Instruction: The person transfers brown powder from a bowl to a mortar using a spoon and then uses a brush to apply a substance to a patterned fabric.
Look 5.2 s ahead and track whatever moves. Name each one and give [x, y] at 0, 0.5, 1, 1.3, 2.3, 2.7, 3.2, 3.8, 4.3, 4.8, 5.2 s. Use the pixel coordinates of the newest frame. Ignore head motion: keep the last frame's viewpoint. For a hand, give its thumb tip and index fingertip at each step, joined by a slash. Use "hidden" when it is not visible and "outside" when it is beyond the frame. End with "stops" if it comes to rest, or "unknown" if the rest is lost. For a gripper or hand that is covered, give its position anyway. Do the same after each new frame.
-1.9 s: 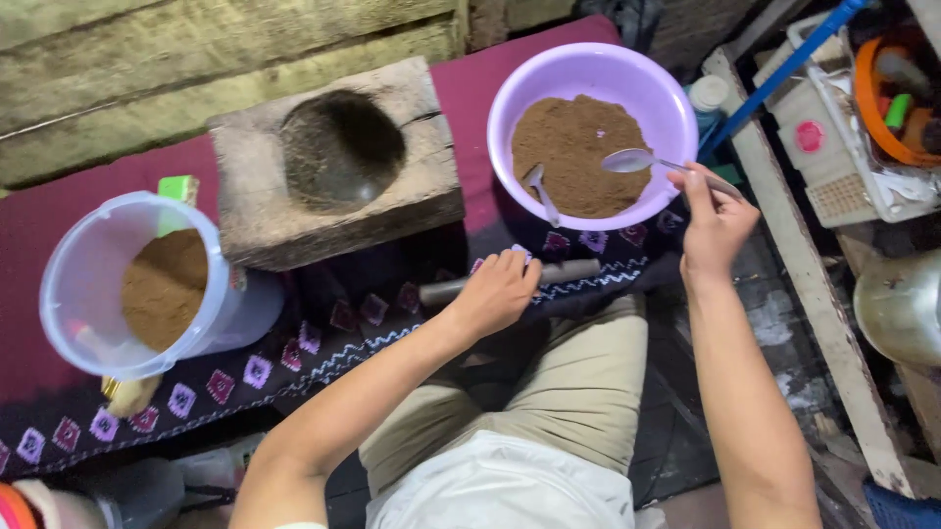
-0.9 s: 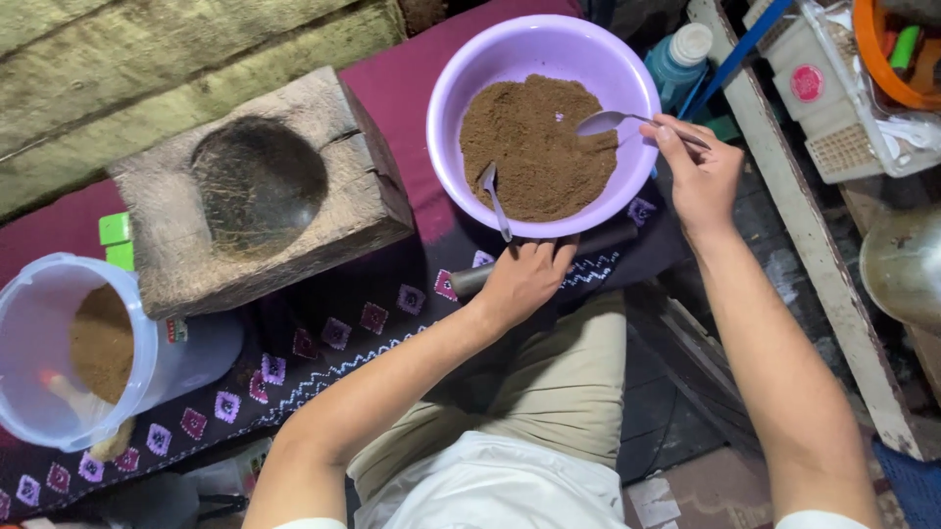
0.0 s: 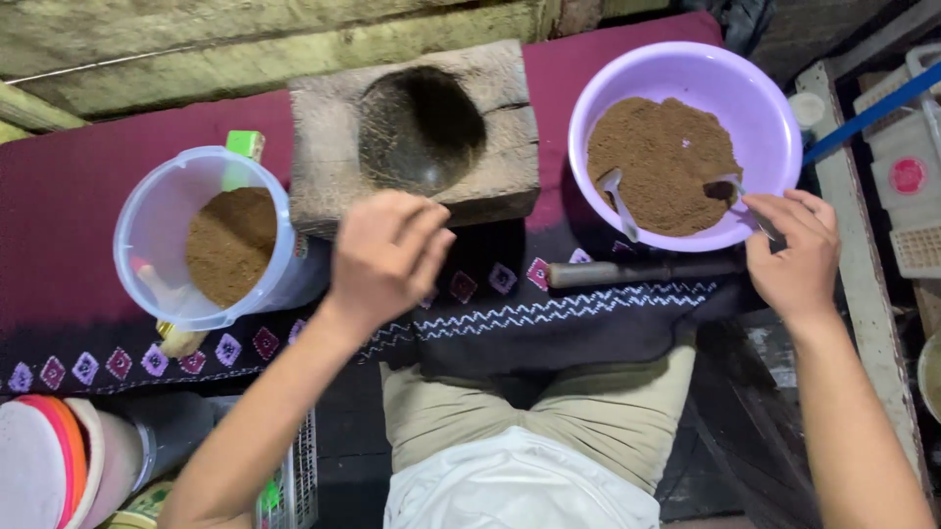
metal spoon: [745, 206] [725, 210] [725, 210] [725, 210] [725, 210] [725, 210] [725, 210] [715, 205] [787, 123] [728, 94] [495, 82]
wooden block mortar: [415, 140] [423, 144] [421, 147] [420, 158] [443, 225] [438, 218] [431, 221] stops
translucent blue bucket: [213, 240] [213, 240] [213, 240] [213, 240] [213, 240] [213, 240] [213, 240] [213, 240] [218, 242] [135, 159] [294, 37]
left hand: [449, 231]/[441, 212] [374, 140]/[287, 62] [381, 155]/[292, 105] [375, 175]/[300, 131] [394, 228]/[317, 188] [393, 219]/[291, 167] [374, 192]/[286, 159] [142, 309]/[52, 346] [225, 306]/[151, 298] [179, 265]/[73, 256] [295, 165]/[180, 120]
right hand: [770, 234]/[745, 200] [507, 165]/[550, 63] [469, 141]/[524, 36] [461, 177]/[520, 66] [490, 235]/[551, 133] [506, 203]/[541, 131] [724, 279]/[728, 228] [740, 213]/[723, 204] [799, 190]/[827, 165] [802, 157]/[786, 117] [565, 96]/[579, 122]

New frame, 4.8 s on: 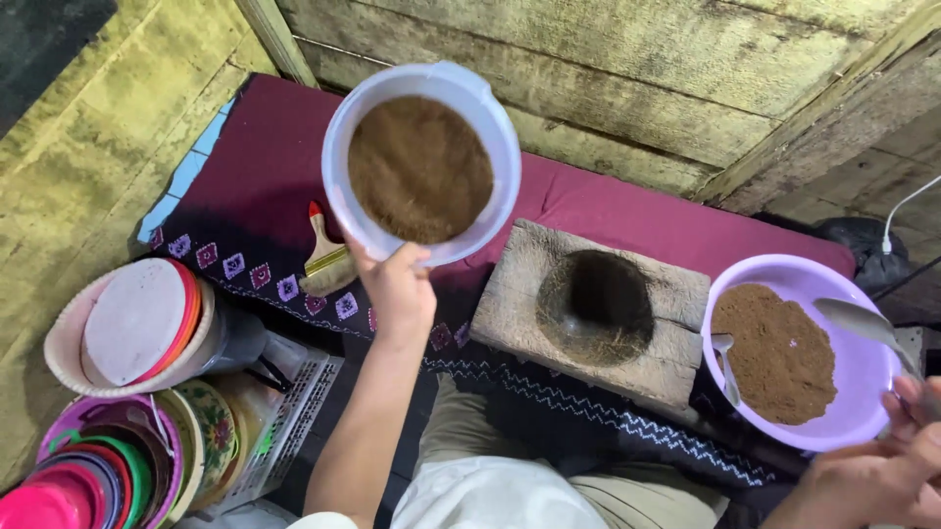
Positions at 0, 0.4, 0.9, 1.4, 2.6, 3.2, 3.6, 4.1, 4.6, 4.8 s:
metal spoon: [891, 345] [752, 269] [675, 207] [652, 234] [673, 264] [674, 256] [662, 215] [634, 229] [640, 227] [651, 230]
translucent blue bucket: [421, 165] [580, 146] [625, 181] [623, 182] [617, 169] stops
left hand: [424, 254]/[353, 209] [550, 233]/[485, 166] [576, 248]/[543, 155] [570, 250]/[544, 156] [562, 234]/[531, 152] [572, 232]/[541, 147] stops
right hand: [940, 424]/[932, 386] [808, 307]/[800, 324] [675, 228]/[673, 238] [653, 230]/[658, 239] [727, 261]/[722, 282] [719, 291]/[722, 296] [670, 232]/[669, 251] [635, 236]/[639, 251] [660, 228]/[664, 248] [675, 233]/[679, 252]

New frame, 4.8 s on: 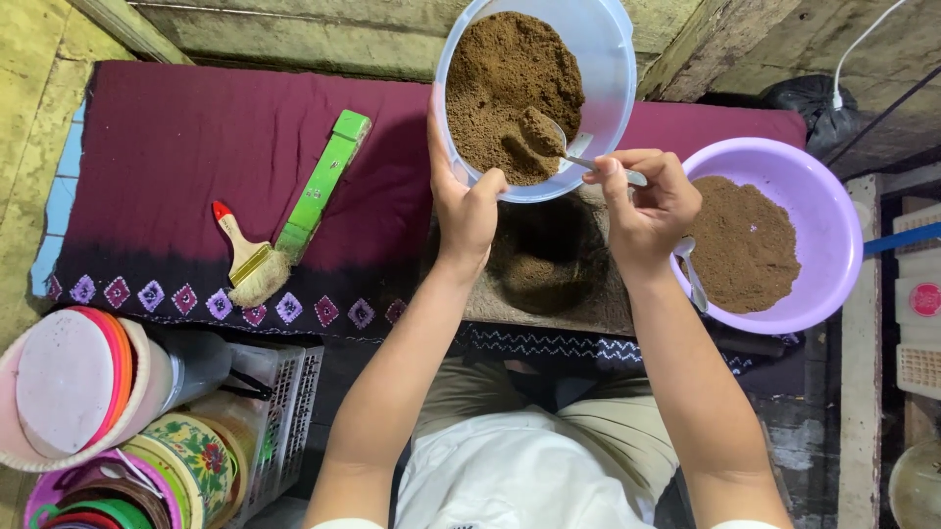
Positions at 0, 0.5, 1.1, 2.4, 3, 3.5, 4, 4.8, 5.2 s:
metal spoon: [581, 160] [620, 182] [629, 190] [566, 164] [583, 161] [628, 195] [610, 163] [355, 232] [355, 232]
translucent blue bucket: [535, 91] [533, 91] [533, 91] [536, 96] [534, 96] [533, 96] [532, 101] [521, 89] [449, 66]
left hand: [497, 184]/[433, 90] [494, 180]/[434, 89] [495, 180]/[432, 91] [498, 182]/[436, 90] [497, 181]/[435, 88] [496, 180]/[432, 89] [495, 181]/[431, 90] [484, 177]/[420, 86] [423, 157]/[338, 82]
right hand: [608, 158]/[616, 178] [674, 176]/[664, 195] [685, 197]/[681, 215] [569, 181]/[576, 197] [628, 158]/[616, 163] [693, 218]/[676, 224] [663, 204]/[658, 211] [665, 168]/[642, 158] [607, 156]/[613, 147]

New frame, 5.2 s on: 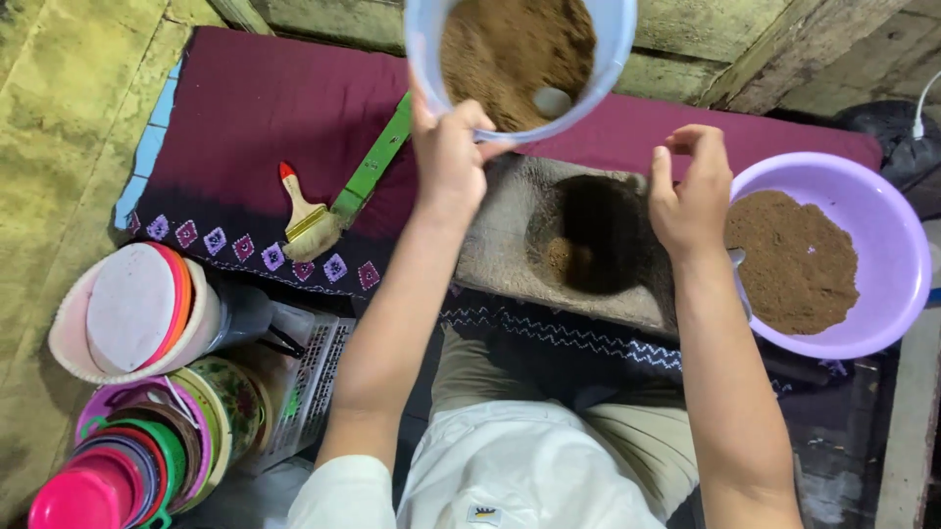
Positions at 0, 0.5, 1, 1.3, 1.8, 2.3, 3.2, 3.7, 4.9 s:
dark cylindrical pestle: [767, 363] [767, 363] [767, 363] [767, 363] [767, 363] [767, 363] [767, 363] [767, 363] [728, 346]
wooden block mortar: [578, 242] [578, 242] [578, 242] [578, 242] [588, 241] [588, 242] [645, 141] [623, 120] [613, 121]
translucent blue bucket: [519, 44] [371, 111] [396, 148] stops
left hand: [483, 126]/[414, 49] [366, 175]/[300, 144] [377, 185]/[321, 169] [434, 254]/[385, 199] [542, 240]/[479, 171] [545, 237]/[492, 182] [598, 133]/[547, 83] [580, 119]/[520, 39] [532, 286]/[531, 261]
right hand: [663, 147]/[671, 139] [635, 165]/[640, 160] [633, 167]/[636, 164] [636, 183]/[661, 146] [628, 252]/[719, 185] [639, 259]/[718, 191] [707, 161]/[784, 74] [682, 129]/[739, 55] [700, 371]/[693, 323]

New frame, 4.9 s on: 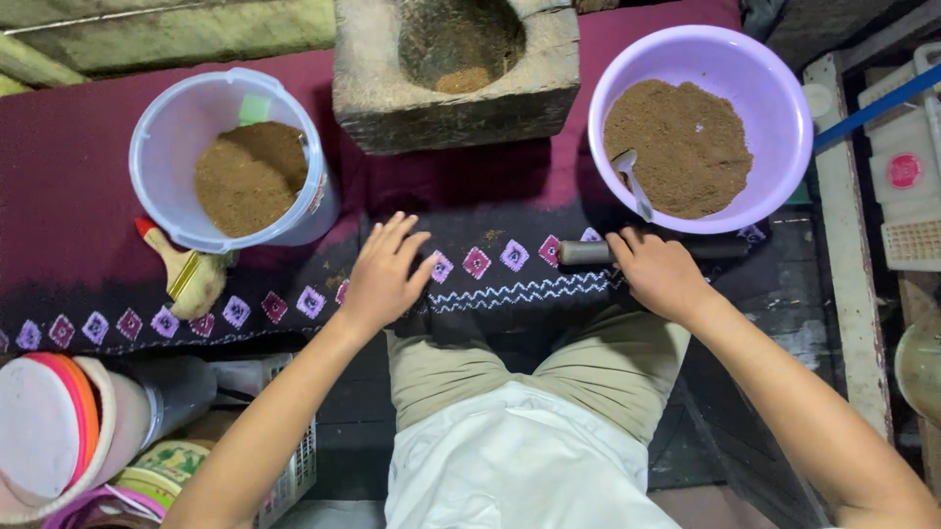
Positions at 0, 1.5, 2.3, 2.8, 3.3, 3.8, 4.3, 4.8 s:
dark cylindrical pestle: [651, 250] [491, 66] [501, 19] stops
purple plastic bowl: [700, 129] [700, 129] [700, 129] [701, 119] [769, 110] outside outside outside
left hand: [438, 260]/[428, 234] [351, 270]/[351, 253] [307, 283]/[296, 266] [606, 296]/[620, 275] [732, 291]/[761, 254] [744, 310]/[792, 271] [754, 311]/[789, 256] [695, 285]/[705, 232]
right hand: [635, 283]/[613, 239] [501, 45]/[511, 50] [538, 248]/[530, 236] [745, 178]/[774, 167] [821, 170]/[844, 147] outside outside outside

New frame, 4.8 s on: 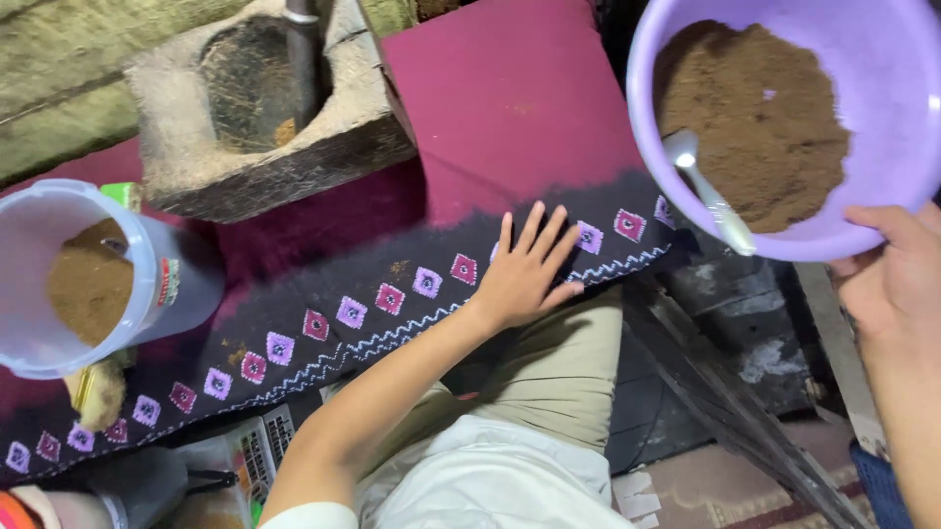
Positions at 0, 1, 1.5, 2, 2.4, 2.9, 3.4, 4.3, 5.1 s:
purple plastic bowl: [794, 110] [571, 50] [97, 104] [142, 73] [171, 70] [158, 81] stops
red-tipped paintbrush: [85, 388] [85, 388] [85, 388] [85, 388] [85, 388] [88, 370] [96, 418] [461, 254] [504, 92]
left hand: [584, 285]/[580, 228] [221, 338]/[222, 342] [37, 391]/[65, 377] [53, 422]/[53, 420] [21, 429]/[26, 426] [61, 351]/[65, 372] [87, 415]/[81, 416] [442, 271]/[442, 247] [371, 222]/[364, 183]
right hand: [848, 212]/[879, 177] [691, 129]/[704, 133] [235, 124]/[226, 94] [255, 100]/[260, 78] [270, 87]/[281, 62] [254, 70]/[292, 63] [471, 195]/[492, 155] [465, 250]/[460, 245] [528, 37]/[546, 64]

